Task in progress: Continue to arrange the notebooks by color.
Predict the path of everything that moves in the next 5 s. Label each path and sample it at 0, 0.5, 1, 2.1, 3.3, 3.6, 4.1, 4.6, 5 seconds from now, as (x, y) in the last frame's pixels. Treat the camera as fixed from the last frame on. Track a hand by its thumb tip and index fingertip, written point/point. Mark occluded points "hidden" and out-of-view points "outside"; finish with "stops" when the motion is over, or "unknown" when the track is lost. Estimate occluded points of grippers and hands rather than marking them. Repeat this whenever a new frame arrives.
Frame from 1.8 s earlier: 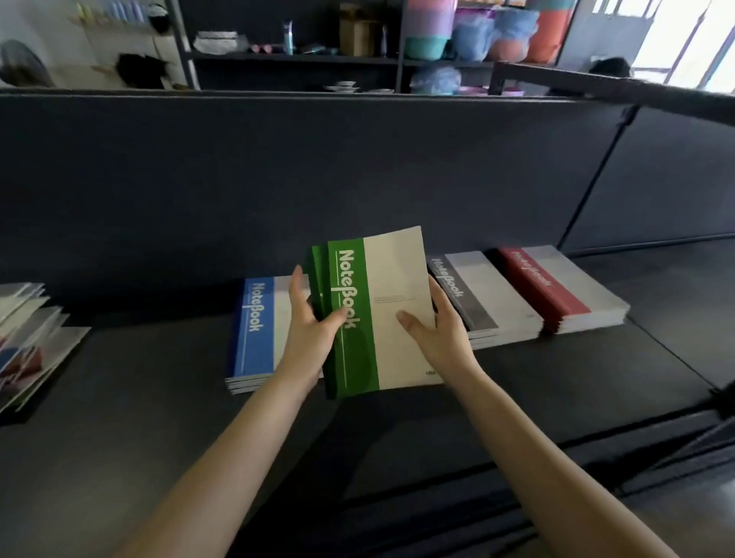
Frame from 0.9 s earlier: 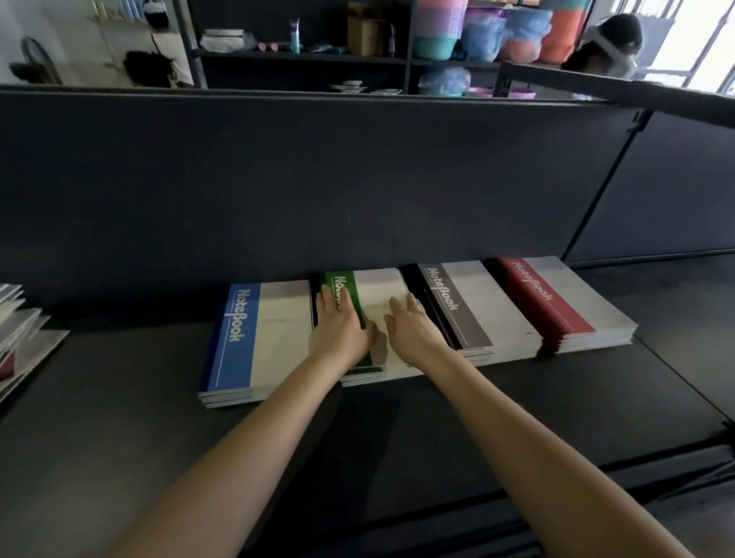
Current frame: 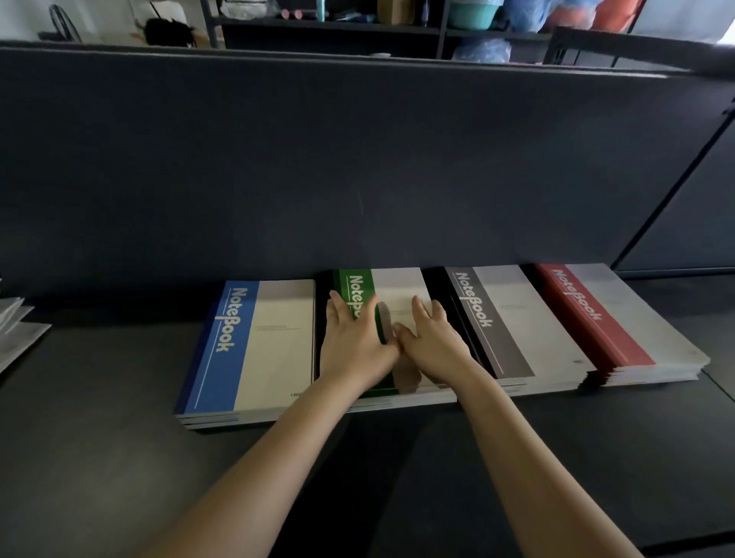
red notebook: hidden hidden outside outside outside outside outside (164, 358) (364, 317)
gray notebook: hidden hidden hidden hidden hidden hidden hidden (112, 301) (298, 284)
left hand: (394, 324)/(371, 281) (391, 324)/(372, 286) (230, 340)/(222, 293) outside outside outside outside (83, 375)/(22, 313) (258, 341)/(242, 296)
right hand: (396, 320)/(415, 289) (396, 317)/(417, 289) (247, 321)/(259, 276) outside outside outside outside/(33, 335) (198, 381)/(235, 342) (378, 350)/(410, 329)

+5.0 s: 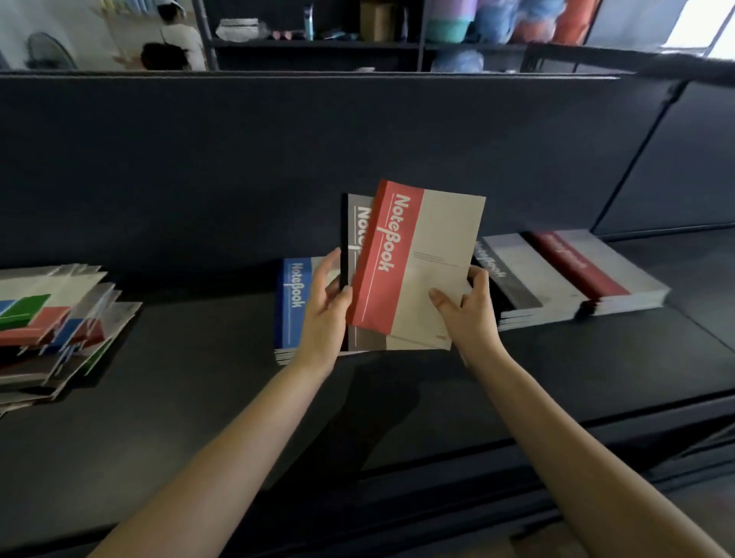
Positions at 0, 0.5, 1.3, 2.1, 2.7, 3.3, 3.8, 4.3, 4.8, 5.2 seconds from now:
red notebook: (416, 265) (550, 251) (629, 255) (590, 261) (588, 263) (588, 263) hidden hidden hidden hidden
gray notebook: (359, 247) (482, 247) (521, 278) (513, 273) (513, 273) (513, 273) (513, 273) hidden hidden hidden
left hand: (350, 279)/(335, 248) (499, 266)/(477, 235) (526, 291)/(527, 255) (566, 290)/(547, 265) (547, 260)/(527, 238) (367, 276)/(354, 246) (228, 319)/(211, 286) (93, 350)/(78, 314) outside outside
right hand: (429, 287)/(452, 270) (565, 271)/(587, 252) (661, 262)/(679, 232) (603, 267)/(602, 257) (590, 259)/(598, 238) (415, 253)/(414, 230) (274, 285)/(273, 253) (156, 303)/(160, 266) (37, 305)/(52, 266) (18, 320)/(56, 280)

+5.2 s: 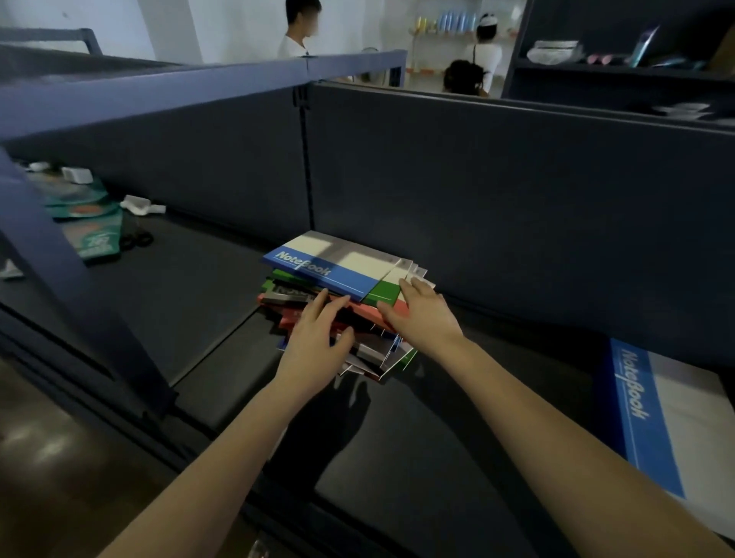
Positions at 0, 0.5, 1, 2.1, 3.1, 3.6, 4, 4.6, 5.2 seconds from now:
blue notebook: (333, 262) (333, 262) (332, 263) (330, 263) (354, 278) (337, 324) (373, 330) (606, 391) outside
green notebook: (386, 291) (386, 291) (381, 294) hidden hidden (355, 402) (370, 425) (531, 469) (653, 527)
red notebook: (373, 313) (373, 313) (351, 302) (337, 291) hidden hidden (375, 445) (532, 495) (646, 554)
left hand: (349, 326)/(347, 292) (360, 335)/(358, 295) (319, 344)/(313, 305) (280, 356)/(278, 319) (304, 350)/(287, 305) (322, 337)/(292, 292) (339, 342)/(325, 290) (517, 380)/(508, 316) (643, 418)/(646, 367)
right hand: (380, 301)/(403, 273) (361, 304)/(386, 283) (351, 306)/(385, 294) (390, 297)/(381, 277) (364, 307)/(385, 302) (337, 400)/(355, 387) (408, 344)/(429, 316) (612, 404)/(660, 401) outside

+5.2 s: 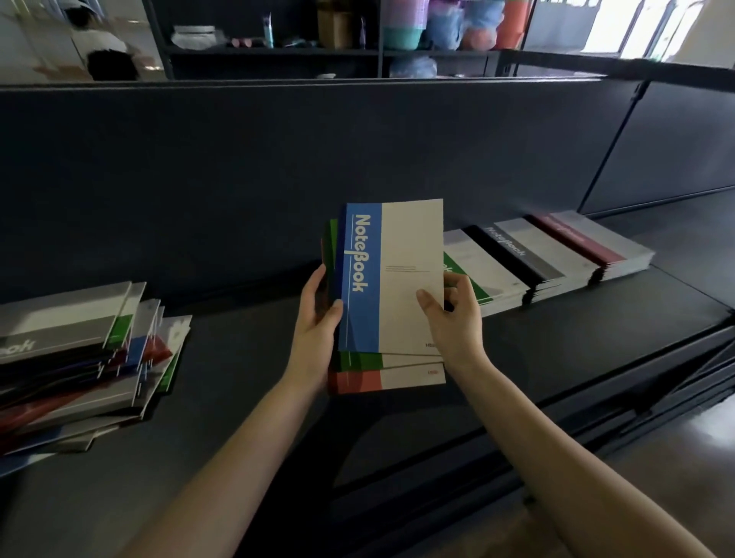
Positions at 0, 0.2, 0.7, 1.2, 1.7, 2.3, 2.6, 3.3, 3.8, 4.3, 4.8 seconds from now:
blue notebook: (392, 277) (380, 273) (363, 268) (378, 287) (359, 294) stops
green notebook: (373, 360) (361, 357) (317, 312) (266, 301) (291, 297) (418, 255) (477, 239) (461, 266) (455, 270) stops
red notebook: (381, 379) (362, 373) (338, 368) (275, 375) (300, 376) (424, 307) (461, 258) (433, 260) (499, 240) (594, 220) (617, 214)
left hand: (340, 299)/(326, 265) (332, 299)/(311, 262) (300, 295)/(279, 262) (227, 307)/(198, 279) (246, 304)/(218, 273) (387, 264)/(355, 237) (406, 254)/(375, 231) (381, 256)/(344, 239) (434, 241)/(405, 221) (521, 234)/(486, 209) (533, 237)/(516, 213)
right hand: (423, 288)/(436, 278) (411, 283)/(426, 269) (398, 272)/(400, 268) (406, 278)/(403, 271) (400, 281)/(398, 260) (446, 264)/(452, 245) (498, 248)/(505, 234) (481, 264)/(491, 238) (501, 238)/(497, 220) (549, 239)/(553, 212) (584, 232)/(589, 207)

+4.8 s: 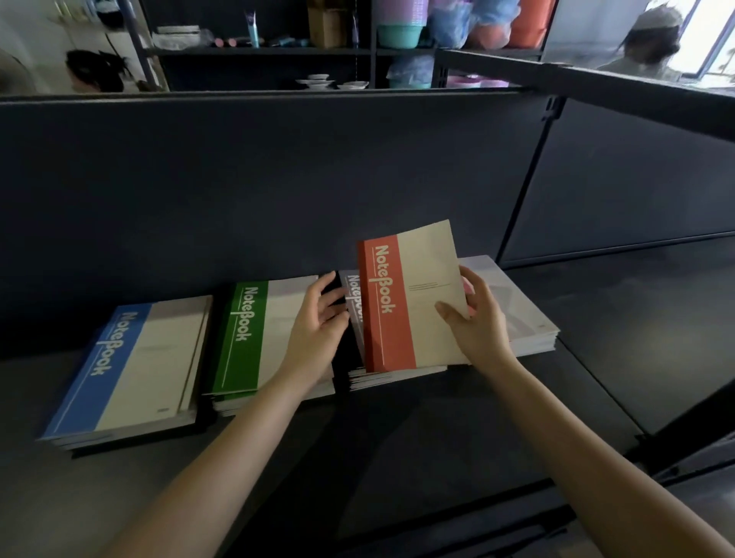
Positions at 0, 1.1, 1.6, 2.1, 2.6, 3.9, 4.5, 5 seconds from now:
red notebook: (413, 299) (485, 300) (471, 295) stops
left hand: (346, 308)/(333, 272) (445, 320)/(455, 308) (450, 322)/(452, 305) (441, 311)/(450, 299) (321, 320)/(330, 305) outside outside outside
right hand: (437, 301)/(454, 267) (507, 291)/(501, 285) (487, 295)/(489, 285) (486, 294)/(485, 279) (371, 283)/(367, 267) outside outside outside

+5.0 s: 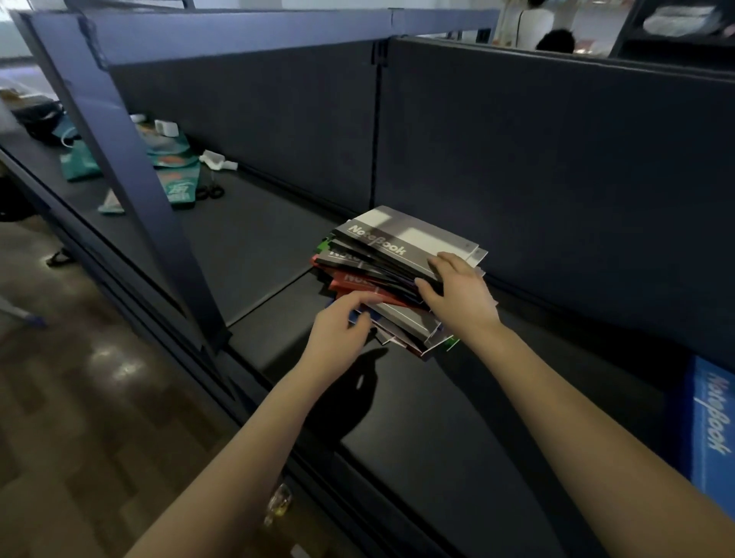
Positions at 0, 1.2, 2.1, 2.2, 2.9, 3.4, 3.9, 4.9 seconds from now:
gray notebook: (408, 239) (416, 241) (418, 294) (421, 293) (508, 329) (687, 403) outside outside
blue notebook: hidden hidden hidden hidden (461, 234) (691, 273) outside outside
green notebook: hidden hidden hidden hidden (500, 436) (613, 510) outside outside
left hand: (367, 311)/(386, 296) (355, 306)/(363, 276) (402, 308)/(361, 263) (409, 310)/(368, 263) (481, 324)/(467, 264) (642, 388)/(655, 312) outside outside
right hand: (417, 279)/(431, 257) (424, 260)/(437, 266) (423, 360)/(433, 356) (425, 375)/(431, 357) (559, 349)/(571, 315) (724, 411)/outside outside outside

